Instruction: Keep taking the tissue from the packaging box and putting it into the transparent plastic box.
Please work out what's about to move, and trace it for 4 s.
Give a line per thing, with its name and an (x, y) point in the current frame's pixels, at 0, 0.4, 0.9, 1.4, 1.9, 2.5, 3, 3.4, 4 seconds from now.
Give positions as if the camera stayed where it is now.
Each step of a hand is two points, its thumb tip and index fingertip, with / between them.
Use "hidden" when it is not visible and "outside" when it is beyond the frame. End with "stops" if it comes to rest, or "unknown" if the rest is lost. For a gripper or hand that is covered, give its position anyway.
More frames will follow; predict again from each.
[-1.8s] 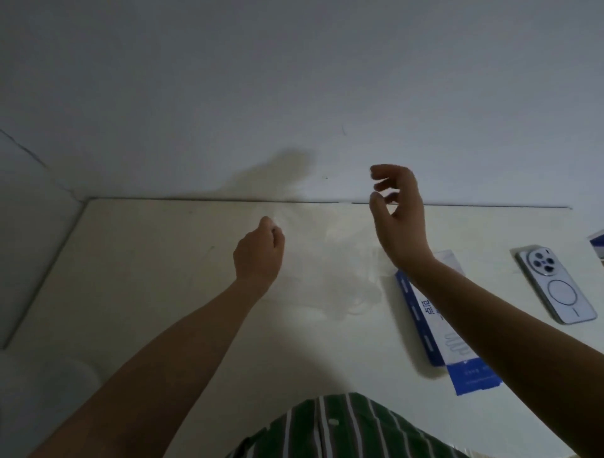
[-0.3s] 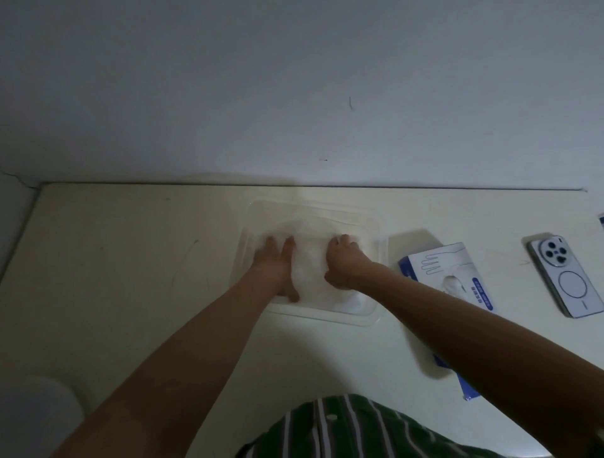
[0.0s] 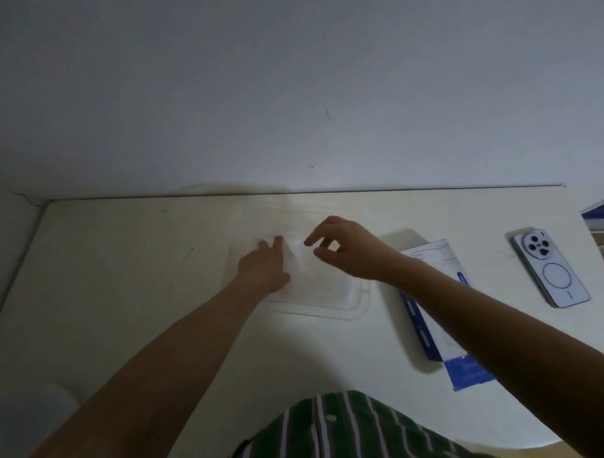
clear plastic glove: (310, 269) (296, 266) (296, 266) (296, 266) (296, 266) (296, 266) hidden hidden hidden
clear plastic glove: hidden hidden (445, 290) (477, 280) (498, 284) (430, 266) (327, 264) (294, 274) (299, 266)
blue and white packaging box: (442, 307) (442, 307) (435, 314) (433, 314) (445, 320) (444, 309) stops
left hand: (288, 273)/(276, 238) (381, 233)/(379, 229) (439, 300)/(432, 270) (439, 307)/(429, 266) (451, 280)/(437, 262) (375, 228)/(375, 231) (284, 228)/(281, 234) (269, 229)/(264, 238) (280, 284)/(280, 243)
right hand: (316, 248)/(307, 243) (423, 266)/(419, 260) (439, 290)/(439, 295) (463, 279)/(461, 277) (499, 257)/(475, 263) (413, 245)/(401, 237) (368, 237)/(355, 228) (294, 255)/(276, 262) (308, 290)/(296, 246)

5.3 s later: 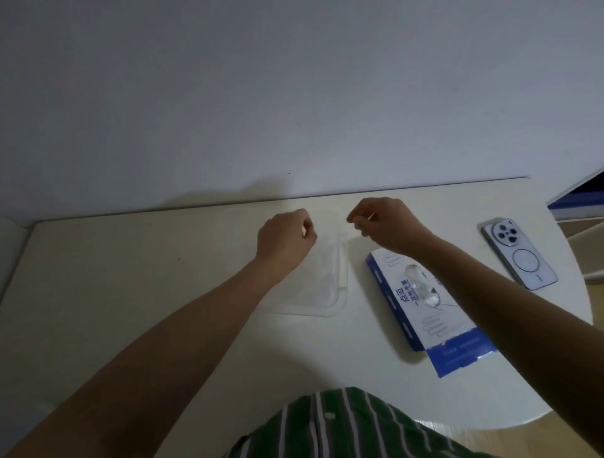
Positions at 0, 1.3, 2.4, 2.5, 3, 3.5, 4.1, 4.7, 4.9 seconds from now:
clear plastic glove: hidden (448, 256) (356, 241) (338, 240) (281, 285) (293, 265) (289, 266) (290, 272) (290, 272)
left hand: (311, 226)/(308, 229) (413, 300)/(401, 265) (314, 218)/(311, 218) (291, 219)/(288, 222) (266, 240)/(264, 238) (267, 262)/(277, 246) (275, 272)/(267, 247) (287, 233)/(283, 236) (352, 233)/(348, 236)
right hand: (358, 218)/(349, 220) (453, 252)/(444, 261) (350, 237)/(333, 258) (339, 234)/(324, 265) (292, 237)/(280, 236) (284, 293)/(273, 260) (279, 274)/(279, 274) (331, 227)/(319, 232) (399, 254)/(391, 254)

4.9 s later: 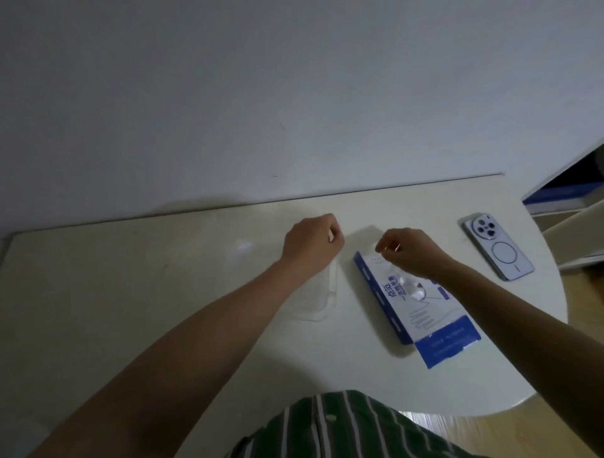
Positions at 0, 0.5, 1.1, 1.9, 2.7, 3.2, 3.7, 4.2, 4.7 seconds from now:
clear plastic glove: hidden (407, 274) (431, 268) (426, 257) (290, 271) (272, 268) (270, 272) (267, 278) (283, 275)
left hand: (338, 232)/(335, 235) (400, 283)/(394, 256) (402, 300)/(392, 255) (408, 221)/(392, 235) (253, 233)/(251, 243) (239, 264)/(240, 238) (260, 302)/(254, 256) (254, 312)/(243, 262) (290, 227)/(288, 231)
right hand: (385, 251)/(377, 251) (401, 273)/(401, 274) (421, 262)/(424, 271) (420, 239)/(404, 246) (330, 214)/(328, 196) (279, 284)/(264, 259) (287, 270)/(292, 251) (293, 303)/(298, 307) (345, 223)/(333, 228)

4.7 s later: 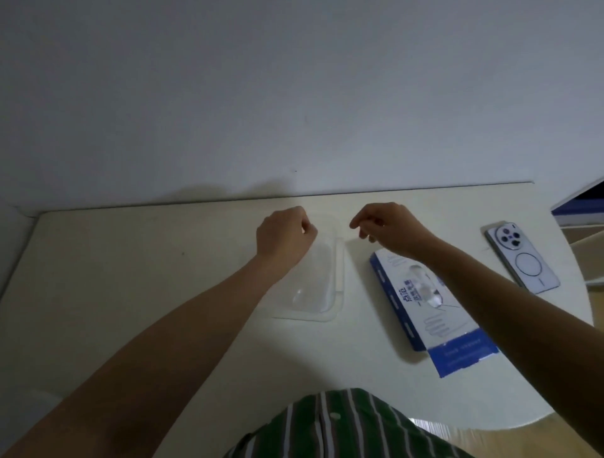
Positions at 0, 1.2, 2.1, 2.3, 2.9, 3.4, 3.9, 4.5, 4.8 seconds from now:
clear plastic glove: hidden (436, 267) (469, 251) (460, 245) (307, 265) (280, 267) stops
left hand: (308, 223)/(306, 227) (425, 287)/(406, 257) (408, 232)/(415, 238) (426, 206)/(428, 222) (266, 230)/(262, 246) (254, 257)/(242, 246) (256, 270)/(253, 242) (264, 282)/(247, 250) (261, 283)/(243, 247)
right hand: (365, 223)/(352, 228) (441, 261)/(440, 257) (477, 240)/(466, 252) (450, 243)/(444, 252) (388, 188)/(371, 183) (285, 279)/(278, 250) (287, 267)/(286, 245) (276, 271)/(274, 264) (294, 271)/(303, 249)

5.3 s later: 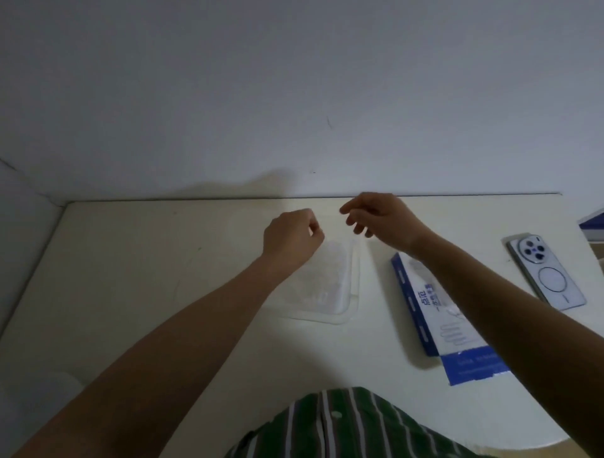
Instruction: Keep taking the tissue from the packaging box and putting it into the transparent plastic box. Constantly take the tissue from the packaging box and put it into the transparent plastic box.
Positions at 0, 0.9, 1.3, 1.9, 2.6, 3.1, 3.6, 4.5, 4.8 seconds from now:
clear plastic glove: (442, 288) (471, 279) (493, 267) (440, 280) (310, 274) (299, 286) (300, 271) (296, 270) (294, 271)
left hand: (318, 226)/(315, 228) (445, 300)/(431, 264) (441, 299)/(428, 267) (404, 195)/(416, 230) (275, 241)/(273, 245) (275, 240)/(275, 245) (267, 243)/(276, 227) (270, 258)/(277, 251) (272, 260)/(276, 252)
right hand: (354, 212)/(342, 213) (482, 252)/(482, 252) (503, 243)/(492, 251) (449, 242)/(448, 258) (334, 242)/(324, 237) (299, 222)/(286, 211) (295, 281)/(285, 256) (300, 279)/(304, 284) (309, 265)/(319, 261)

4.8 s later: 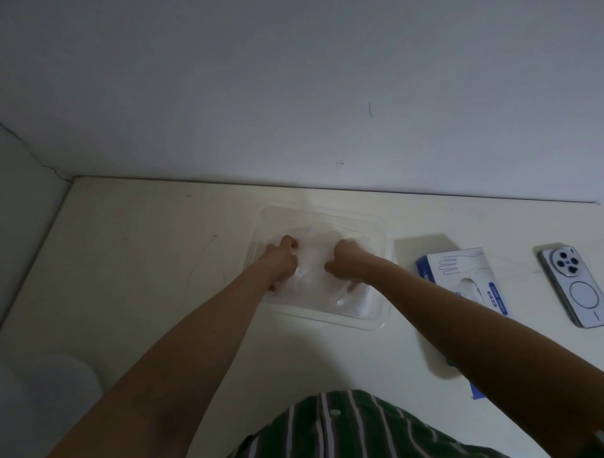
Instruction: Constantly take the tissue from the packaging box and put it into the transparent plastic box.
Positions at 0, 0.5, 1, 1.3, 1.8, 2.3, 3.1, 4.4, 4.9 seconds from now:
clear plastic glove: (316, 269) (347, 288) (347, 288) (347, 288) (347, 288) (347, 288) (347, 288) hidden hidden
clear plastic glove: hidden hidden (462, 297) (465, 297) (498, 278) (499, 261) (380, 254) (321, 262) (314, 268)
blue and white packaging box: (466, 310) (466, 310) (453, 317) (450, 316) (453, 318) (459, 320) (468, 309) stops
left hand: (290, 254)/(294, 246) (384, 222)/(382, 228) (468, 305)/(460, 281) (465, 316)/(454, 281) (465, 313)/(452, 279) (462, 284)/(462, 277) (338, 217)/(335, 224) (299, 264)/(293, 247) (297, 295)/(291, 248)
right hand: (330, 263)/(339, 258) (440, 239)/(431, 243) (462, 301)/(463, 283) (470, 296)/(468, 296) (515, 268)/(514, 260) (540, 269)/(516, 269) (447, 229)/(407, 238) (310, 298)/(302, 253) (326, 259)/(333, 246)

